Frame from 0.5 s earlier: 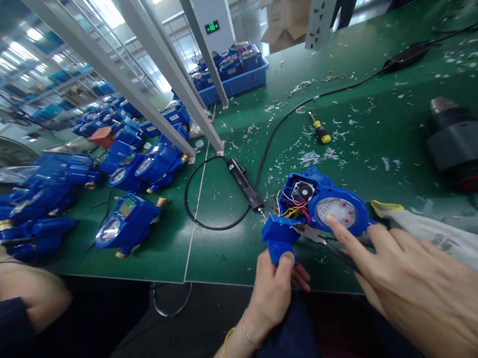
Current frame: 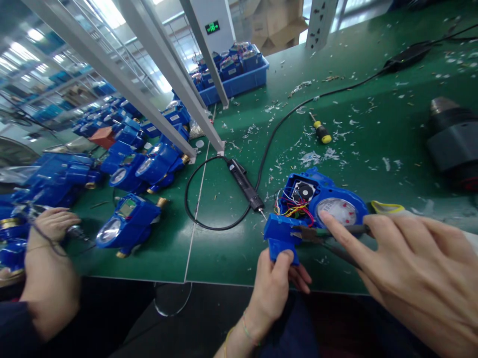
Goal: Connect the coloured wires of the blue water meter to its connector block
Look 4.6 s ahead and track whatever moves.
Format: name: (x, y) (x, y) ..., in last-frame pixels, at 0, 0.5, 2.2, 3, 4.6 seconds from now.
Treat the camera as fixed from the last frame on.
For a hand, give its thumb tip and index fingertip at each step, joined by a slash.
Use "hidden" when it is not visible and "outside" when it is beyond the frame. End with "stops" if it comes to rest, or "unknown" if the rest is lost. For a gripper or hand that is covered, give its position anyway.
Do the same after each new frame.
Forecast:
blue plastic meter cover: (282, 236) (279, 235) (273, 233) (275, 233) (280, 235)
dark-handled pliers: (338, 241) (335, 257) hidden (326, 258) hidden
left hand: (291, 248)/(301, 271) (285, 241)/(297, 259) (276, 235)/(282, 254) (280, 240)/(288, 259) (286, 245)/(288, 250)
right hand: (374, 250)/(327, 214) (347, 268)/(336, 227) unknown

